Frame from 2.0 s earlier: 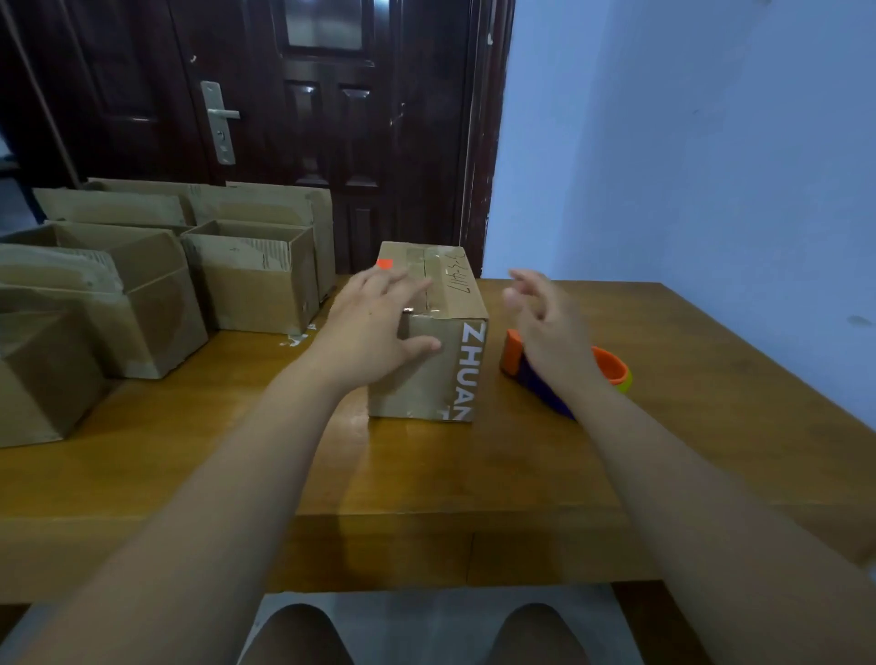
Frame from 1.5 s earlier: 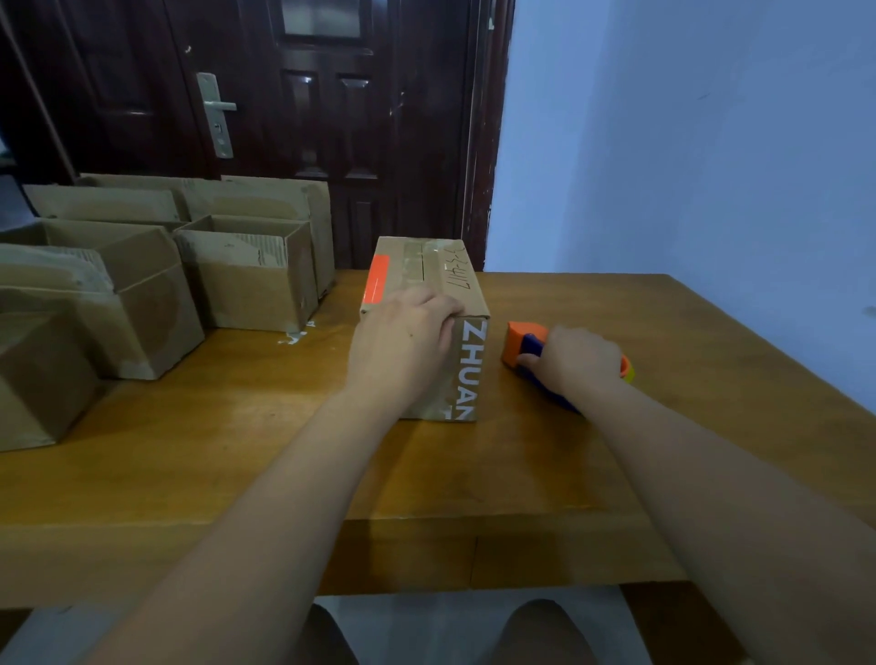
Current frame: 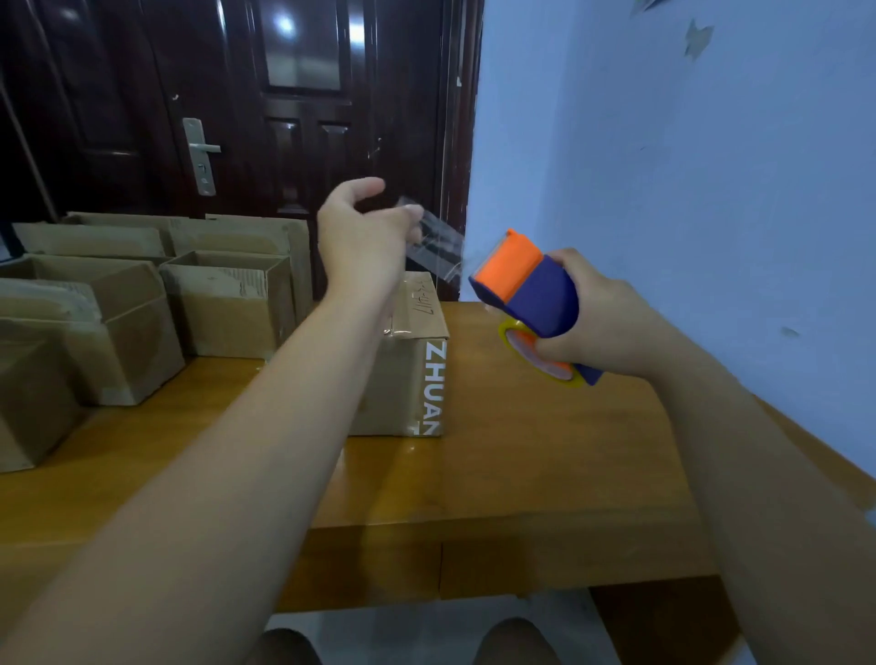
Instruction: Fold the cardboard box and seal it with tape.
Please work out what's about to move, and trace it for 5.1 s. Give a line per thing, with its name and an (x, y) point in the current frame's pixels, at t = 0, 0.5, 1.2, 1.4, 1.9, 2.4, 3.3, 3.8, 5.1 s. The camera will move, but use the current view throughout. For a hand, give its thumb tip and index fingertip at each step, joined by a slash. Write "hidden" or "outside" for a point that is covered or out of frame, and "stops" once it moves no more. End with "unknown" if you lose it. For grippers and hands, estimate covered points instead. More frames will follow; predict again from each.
cardboard box with orange label: (401, 357) (401, 357) (401, 357) (401, 357) (401, 357) (386, 353) (380, 348) (382, 348) (388, 345)
blue and orange tape dispenser: (537, 304) (486, 291) (487, 305) (485, 306) (488, 330) (482, 330) (494, 356) (537, 357) (512, 393)
left hand: (416, 205)/(382, 176) (338, 281)/(296, 259) (323, 321)/(275, 300) (322, 323)/(271, 302) (329, 335)/(282, 297) (333, 359)/(336, 310) (402, 331)/(404, 312) (401, 333)/(402, 315) (425, 394)/(420, 356)
right hand: (516, 341)/(535, 278) (483, 338)/(475, 233) (501, 329)/(479, 263) (499, 331)/(480, 263) (497, 353)/(479, 287) (492, 342)/(468, 293) (479, 360)/(485, 287) (529, 353)/(528, 291) (472, 377)/(465, 371)

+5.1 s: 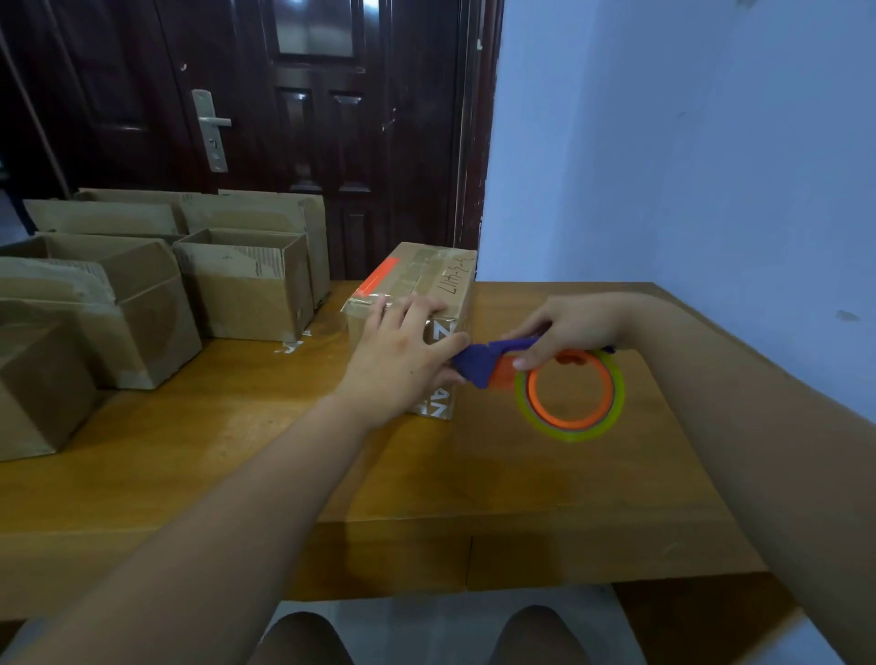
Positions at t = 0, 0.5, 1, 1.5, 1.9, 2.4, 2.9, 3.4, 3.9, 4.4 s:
blue and orange tape dispenser: (547, 381) (568, 402) (572, 390) (574, 383) (562, 374) (555, 385) (524, 381) stops
left hand: (453, 381)/(447, 341) (492, 340)/(463, 292) (500, 301)/(442, 305) (448, 272)/(429, 302) (480, 292)/(430, 300) (488, 302)/(446, 310) (353, 273)/(383, 265) (360, 329)/(379, 294) (364, 328)/(380, 305) (371, 327)/(381, 310)
right hand: (506, 364)/(496, 357) (558, 371)/(517, 399) unknown

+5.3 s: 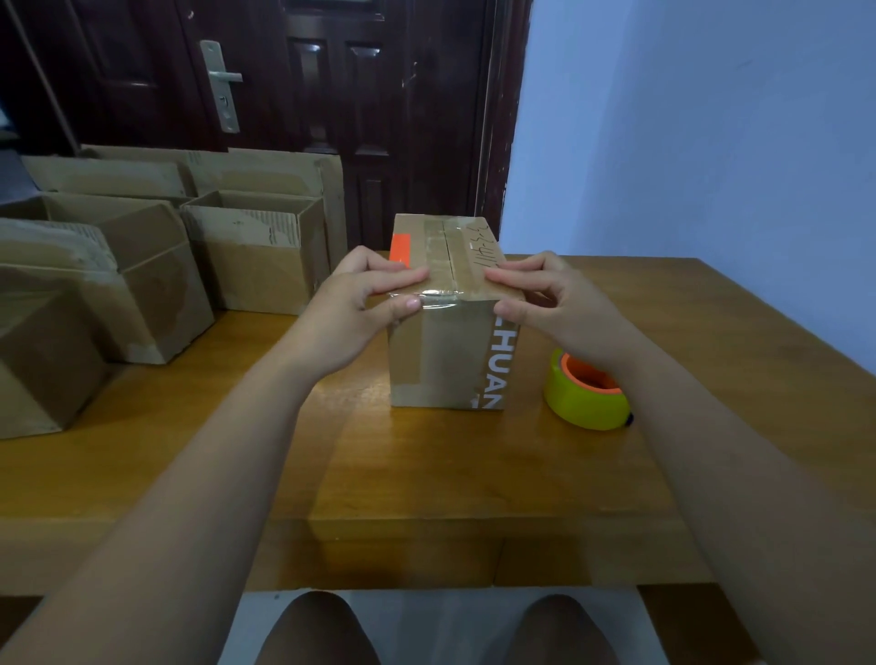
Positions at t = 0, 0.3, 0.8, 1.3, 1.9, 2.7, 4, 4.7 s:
cardboard box with orange label: (448, 314) (451, 313) (450, 314) (449, 314) (406, 332) (446, 335) stops
blue and orange tape dispenser: (589, 387) (589, 387) (589, 387) (589, 387) (589, 387) (612, 364) (764, 298) (681, 294)
left hand: (416, 297)/(427, 262) (419, 296)/(427, 263) (432, 293)/(429, 266) (383, 306)/(415, 282) (382, 280)/(377, 261) (470, 330)/(465, 277) (516, 232)/(536, 230) (400, 207)/(414, 231)
right hand: (492, 302)/(480, 267) (499, 302)/(494, 266) (486, 299)/(492, 266) (515, 308)/(498, 277) (500, 317)/(488, 282) (623, 371)/(626, 370) (610, 312)/(638, 225) (555, 308)/(570, 215)

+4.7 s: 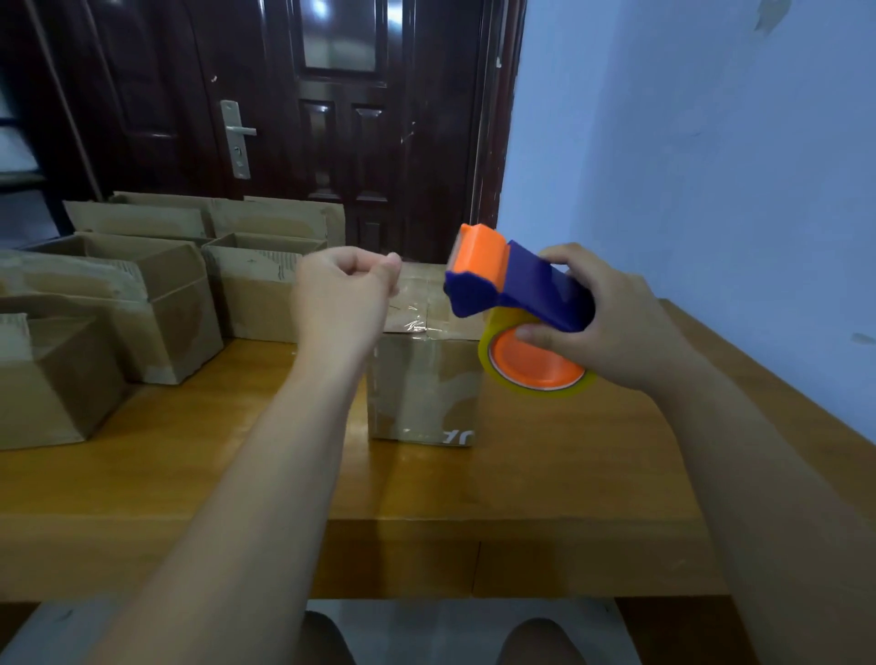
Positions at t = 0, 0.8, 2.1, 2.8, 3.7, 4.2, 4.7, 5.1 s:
cardboard box with orange label: (424, 357) (424, 357) (424, 357) (402, 349) (408, 351) stops
blue and orange tape dispenser: (524, 308) (545, 312) (523, 347) (504, 342) (584, 351) (583, 360) (560, 351) (554, 390)
left hand: (392, 253)/(402, 272) (352, 294)/(362, 316) (356, 321)/(370, 348) (428, 353)/(428, 299) (416, 331)/(433, 294) (419, 331)/(430, 297) (463, 377)/(465, 318) (469, 393)/(469, 339)
right hand: (510, 333)/(524, 262) (543, 317)/(535, 246) (528, 356)/(514, 297) (503, 337)/(493, 286) (578, 356)/(563, 293) (563, 364)/(537, 298) (518, 337)/(485, 309) (520, 378)/(500, 369)

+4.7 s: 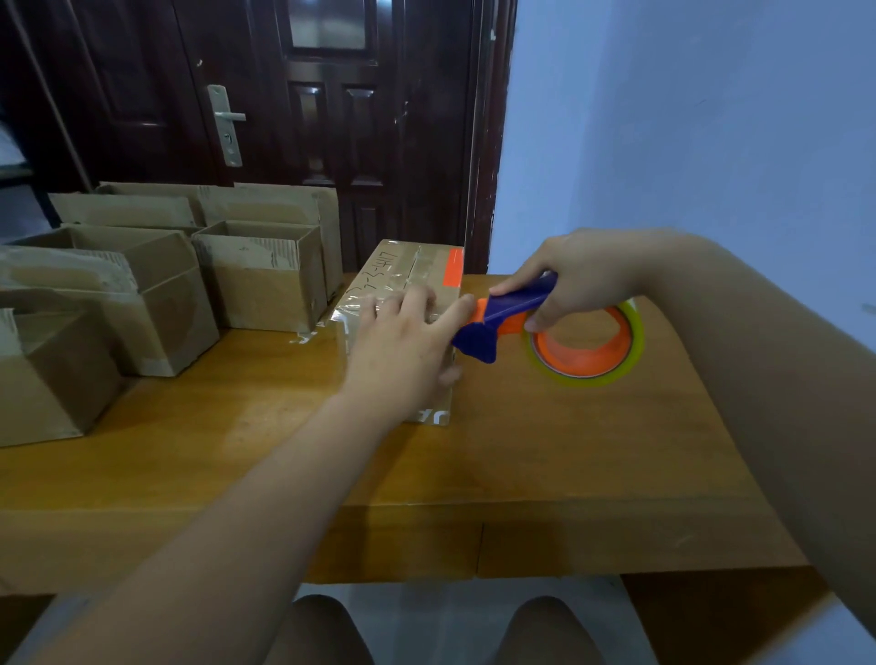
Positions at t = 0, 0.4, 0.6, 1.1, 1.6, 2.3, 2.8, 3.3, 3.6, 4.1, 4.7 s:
blue and orange tape dispenser: (558, 329) (552, 368) (558, 395) (564, 366) (547, 372) (527, 380) stops
left hand: (460, 360)/(461, 299) (467, 376)/(466, 321) (476, 376)/(472, 295) (464, 345)/(452, 294) (436, 339)/(447, 287) (441, 308)/(448, 278) (387, 276)/(389, 235) (351, 323)/(364, 292) (356, 317)/(369, 301) (367, 321)/(369, 304) (362, 314)/(367, 295)
right hand: (515, 317)/(481, 290) (519, 358)/(497, 350) (537, 381)/(523, 389) (563, 349)/(544, 367) (543, 342)/(555, 364) (472, 374)/(475, 320) (478, 318)/(449, 299) (471, 324)/(446, 297) (463, 325)/(449, 296) (452, 321)/(447, 300) (448, 322)/(444, 310)

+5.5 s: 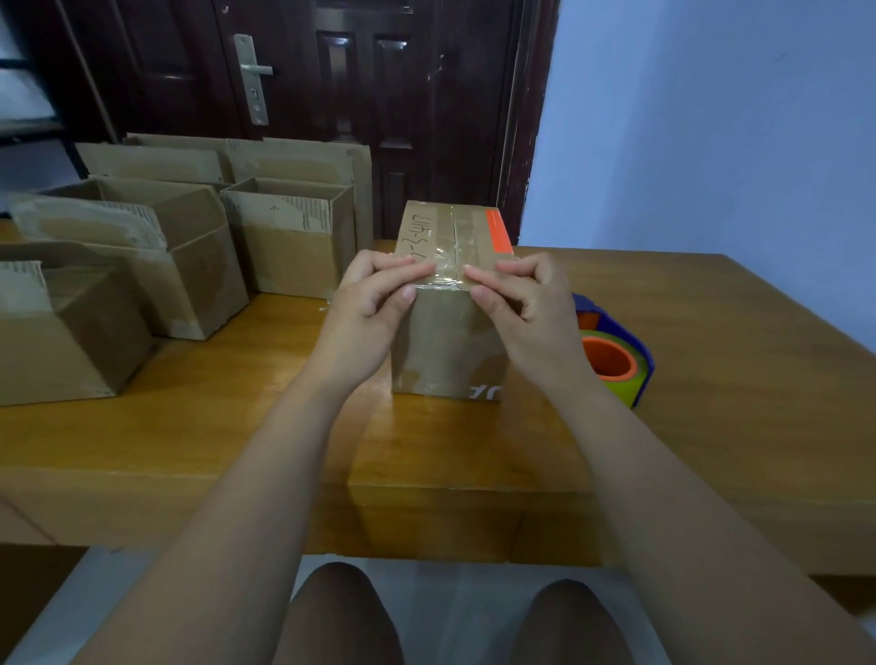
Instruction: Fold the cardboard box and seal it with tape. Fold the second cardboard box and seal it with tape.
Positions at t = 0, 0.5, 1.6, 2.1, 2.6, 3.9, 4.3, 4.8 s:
cardboard box with orange label: (452, 303) (441, 293) (376, 205) (397, 228) (434, 274) (474, 221) (470, 209) (466, 213)
left hand: (409, 284)/(429, 258) (378, 272)/(378, 246) (379, 284)/(338, 249) (379, 296)/(329, 262) (448, 282)/(436, 179) (444, 221)/(439, 184) (436, 215)/(427, 155) (321, 227)/(321, 229)
right hand: (475, 286)/(470, 262) (468, 285)/(464, 276) (486, 267)/(584, 188) (482, 291)/(525, 244) (494, 258)/(574, 180) (517, 217)/(517, 191) (476, 230)/(479, 170) (386, 255)/(377, 210)

